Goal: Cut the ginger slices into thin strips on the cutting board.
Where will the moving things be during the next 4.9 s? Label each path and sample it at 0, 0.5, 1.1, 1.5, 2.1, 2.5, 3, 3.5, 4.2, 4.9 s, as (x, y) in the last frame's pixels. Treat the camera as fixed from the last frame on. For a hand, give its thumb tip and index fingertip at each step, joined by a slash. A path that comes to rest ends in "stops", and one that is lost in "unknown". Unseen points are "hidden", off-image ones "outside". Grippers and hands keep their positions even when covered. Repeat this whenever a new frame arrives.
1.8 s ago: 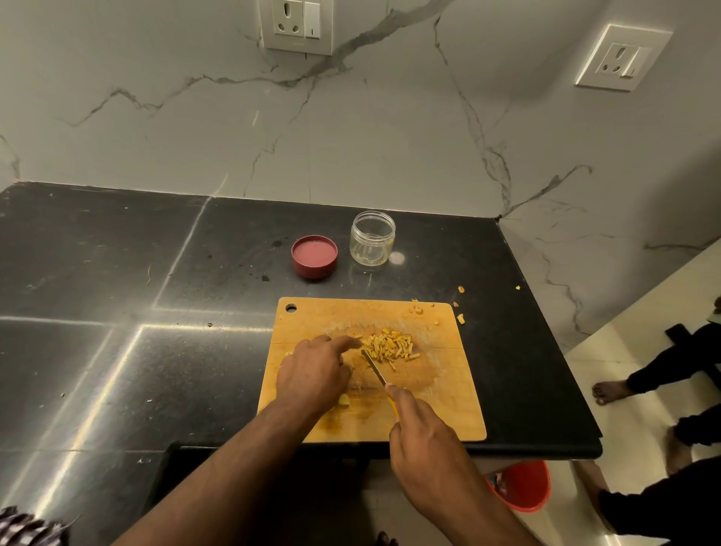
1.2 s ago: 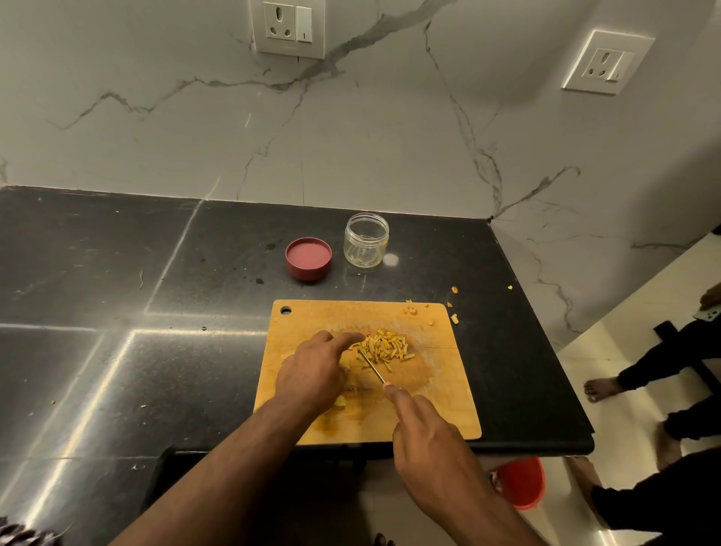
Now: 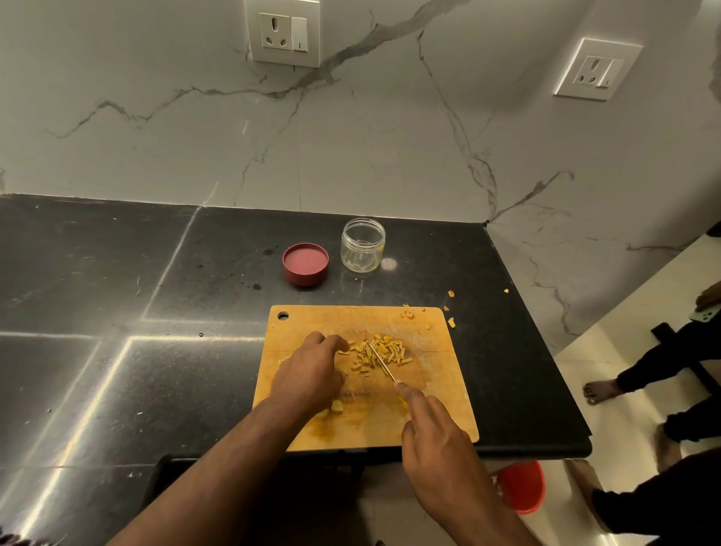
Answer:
yellow-handled knife: (391, 376) (386, 391) (362, 392) (357, 394) (379, 397) (361, 391) (357, 397) (383, 394) (360, 392) (372, 408)
left hand: (339, 368)/(347, 336) (340, 370)/(340, 352) (338, 369)/(336, 358) (336, 367)/(337, 364) (338, 369)/(337, 354) (337, 370)/(336, 362) (336, 370)/(336, 371) (337, 368)/(337, 358) stops
right hand: (401, 415)/(391, 373) (399, 418)/(386, 381) (371, 417)/(362, 376) (363, 427)/(356, 382) (386, 429)/(379, 384) (370, 421)/(362, 379) (364, 433)/(356, 389) (390, 429)/(384, 381) (366, 423)/(359, 379) (379, 443)/(371, 396)

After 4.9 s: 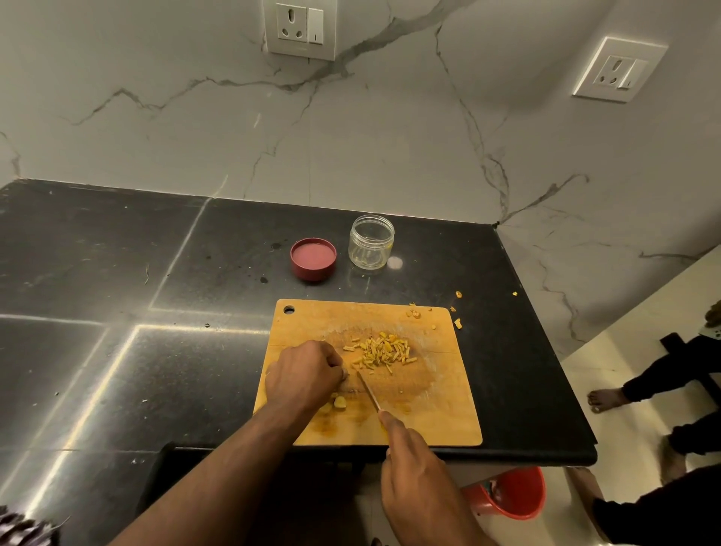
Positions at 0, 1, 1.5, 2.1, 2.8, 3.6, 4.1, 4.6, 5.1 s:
yellow-handled knife: (376, 405) (374, 408) (360, 390) (374, 406) (361, 401) (394, 390) (385, 399) stops
ginger slice: hidden hidden hidden hidden hidden (310, 394) (310, 394) (312, 394) (315, 371)
left hand: (341, 364)/(339, 360) (339, 364)/(340, 365) (337, 364)/(339, 366) (337, 364)/(338, 366) (336, 366)/(336, 365) (307, 359)/(322, 354) (306, 381)/(315, 372) (312, 392)/(319, 384) (317, 368)/(323, 364)
right hand: (382, 441)/(375, 394) (379, 445)/(375, 396) (366, 423)/(359, 379) (379, 441)/(375, 392) (368, 439)/(360, 392) (401, 426)/(393, 382) (401, 431)/(387, 391) (392, 429)/(380, 391) (394, 429)/(382, 391)

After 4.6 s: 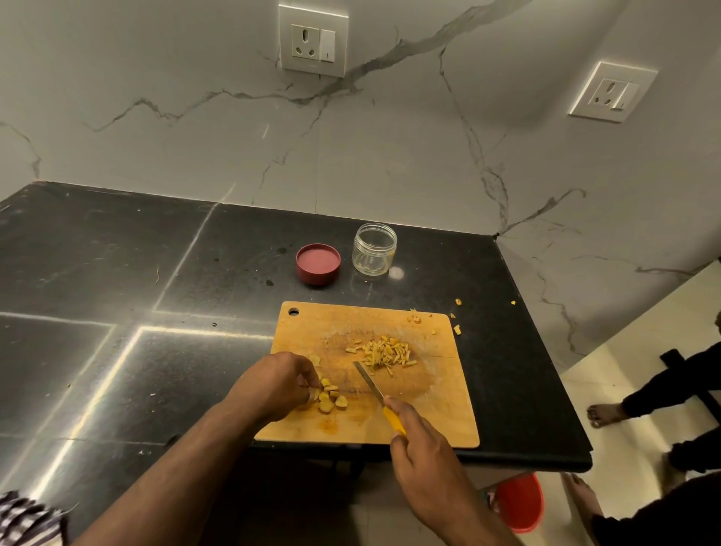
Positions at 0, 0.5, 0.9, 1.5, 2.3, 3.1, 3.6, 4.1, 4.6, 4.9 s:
yellow-handled knife: (380, 397) (382, 398) (384, 398) (388, 395) (368, 384) (372, 386) (373, 398) (369, 385) (370, 400) (382, 393)
ginger slice: (314, 393) (318, 370) (346, 359) (349, 366) (350, 370) stops
left hand: (314, 391)/(321, 384) (320, 368)/(325, 364) (342, 355)/(350, 343) (343, 363)/(349, 351) (343, 368)/(348, 368) (343, 368)/(346, 362) (343, 367)/(348, 366) (343, 368)/(345, 362) stops
right hand: (392, 426)/(380, 390) (394, 427)/(382, 390) (395, 427)/(385, 390) (395, 422)/(386, 385) (374, 411)/(368, 371) (377, 417)/(371, 375) (379, 432)/(373, 388) (375, 414)/(370, 372) (376, 433)/(370, 388) (386, 426)/(383, 380)

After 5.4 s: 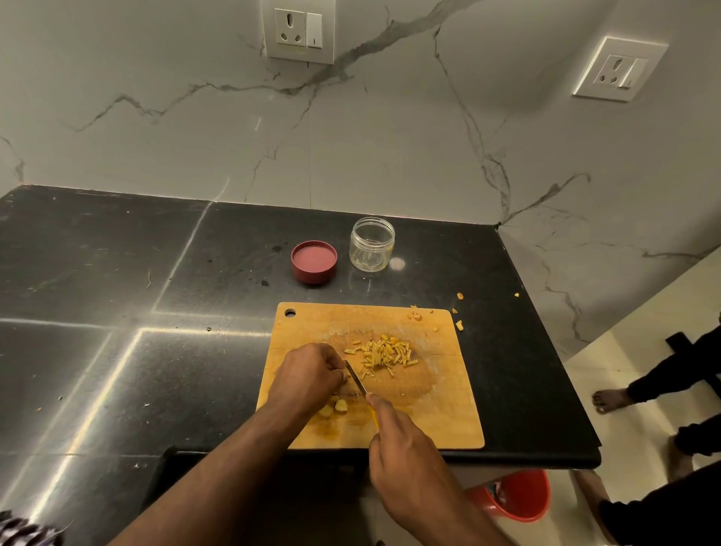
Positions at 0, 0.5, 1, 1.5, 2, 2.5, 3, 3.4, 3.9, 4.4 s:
yellow-handled knife: (364, 392) (375, 405) (362, 392) (367, 403) (381, 399) (368, 398) (365, 406) (374, 397) (360, 394) (378, 407)
right hand: (370, 425)/(363, 380) (377, 438)/(373, 391) (368, 427)/(363, 382) (373, 442)/(366, 395) (385, 438)/(382, 389) (372, 432)/(369, 385) (368, 443)/(363, 394) (381, 435)/(378, 385) (363, 430)/(360, 385) (384, 444)/(380, 395)

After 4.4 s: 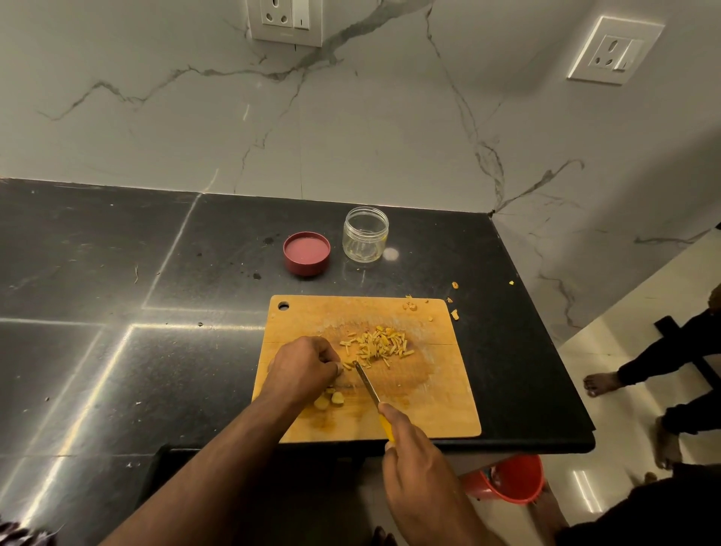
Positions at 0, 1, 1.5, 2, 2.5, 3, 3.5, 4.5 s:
yellow-handled knife: (375, 399) (383, 394) (393, 385) (391, 380) (382, 389) (387, 396) (388, 391) (364, 379)
ginger slice: hidden hidden hidden (301, 376) (302, 377) (322, 368) (335, 359) (341, 362)
left hand: (335, 364)/(339, 364) (332, 355)/(357, 338) (342, 355)/(364, 326) (297, 343)/(311, 338) (302, 374)/(305, 366) (318, 356)/(325, 352) (327, 354)/(333, 340) (332, 359)/(336, 361)
right hand: (382, 436)/(376, 387) (397, 425)/(382, 393) (409, 415)/(396, 381) (404, 412)/(393, 373) (394, 416)/(382, 379) (399, 425)/(387, 384) (402, 418)/(389, 379) (376, 407)/(364, 368)

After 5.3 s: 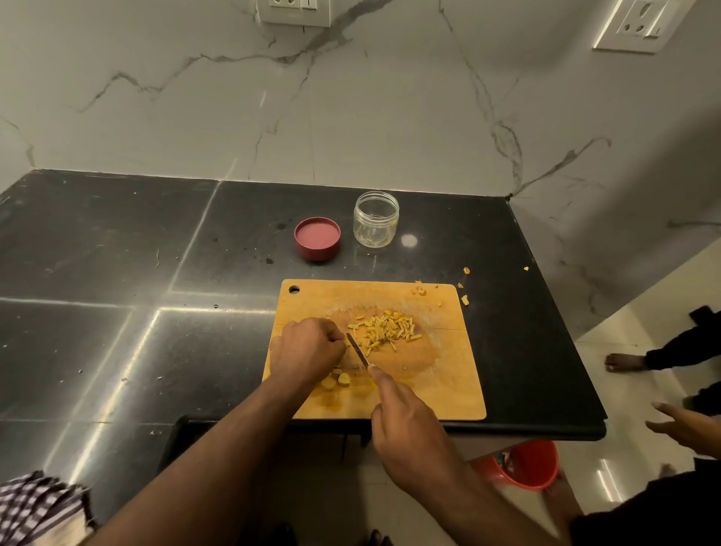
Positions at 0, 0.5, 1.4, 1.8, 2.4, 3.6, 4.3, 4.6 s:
yellow-handled knife: (365, 361) (368, 377) (367, 372) (355, 362) (357, 364) (385, 375) (383, 382) (380, 383)
left hand: (338, 338)/(342, 339) (339, 340)/(341, 345) (337, 337)/(341, 342) (337, 338)/(339, 343) (335, 339)/(336, 344) (302, 339)/(311, 327) (345, 368)/(350, 355) (319, 360)/(323, 346)
right hand: (375, 394)/(368, 352) (376, 412)/(370, 369) (373, 404)/(369, 360) (365, 394)/(359, 354) (367, 396)/(360, 356) (398, 411)/(390, 370) (394, 410)/(385, 372) (391, 411)/(383, 372)

